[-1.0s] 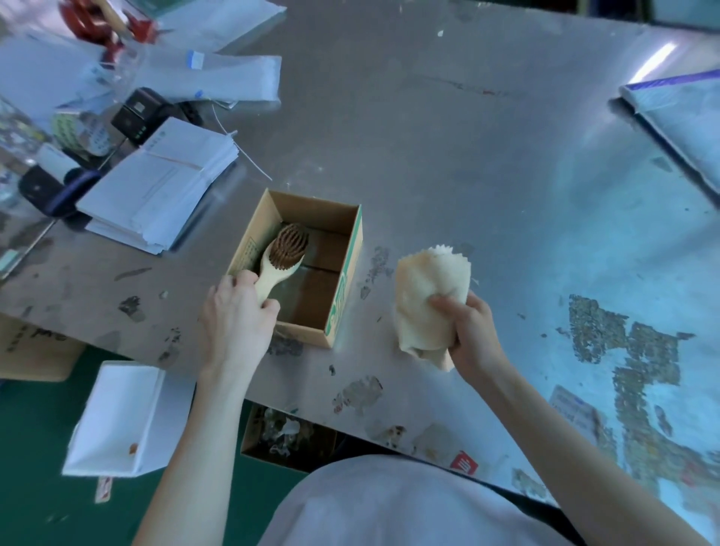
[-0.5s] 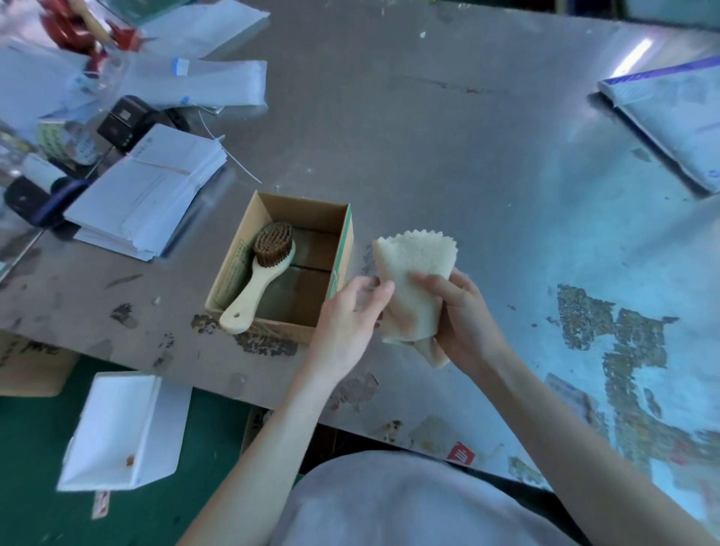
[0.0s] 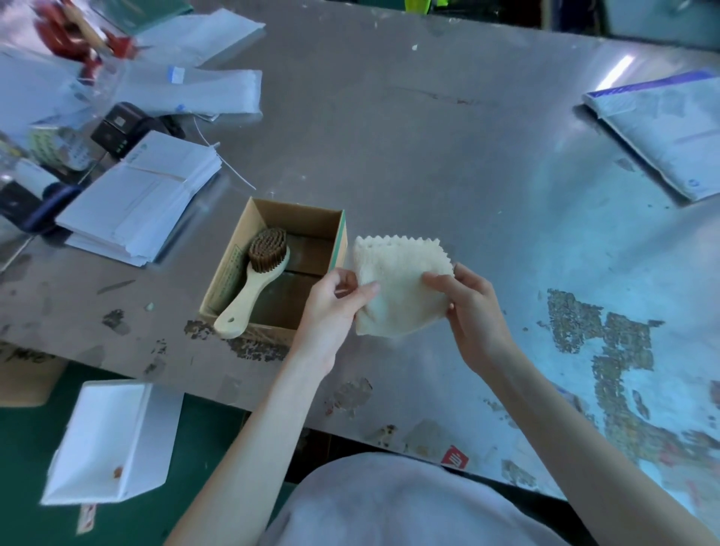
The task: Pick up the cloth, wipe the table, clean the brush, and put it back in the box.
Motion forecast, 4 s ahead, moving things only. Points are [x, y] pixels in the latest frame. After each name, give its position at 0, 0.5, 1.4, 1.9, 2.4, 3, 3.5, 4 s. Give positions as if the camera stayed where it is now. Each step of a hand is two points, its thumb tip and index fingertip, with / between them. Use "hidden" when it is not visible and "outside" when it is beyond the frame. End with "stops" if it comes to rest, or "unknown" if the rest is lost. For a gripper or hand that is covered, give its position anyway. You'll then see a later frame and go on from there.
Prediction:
cream cloth with zigzag edges: [401, 285] [415, 295] [392, 295] [348, 245] [299, 260] [290, 265] [282, 257] [286, 259]
wooden brush with brown bristles: [258, 278] [258, 278] [258, 278] [261, 265] [213, 238] [209, 247] [211, 248] [216, 247]
left hand: [377, 282]/[370, 286] [397, 304]/[396, 303] [364, 285]/[391, 277] [266, 294]/[244, 274] [223, 281]/[204, 255] [218, 292]/[202, 265] stops
right hand: [424, 277]/[416, 273] [429, 273]/[423, 266] [405, 307]/[402, 265] [360, 235]/[352, 217] [297, 245]/[286, 240] [300, 228]/[280, 220] [290, 264]/[268, 249] [309, 280]/[287, 260]

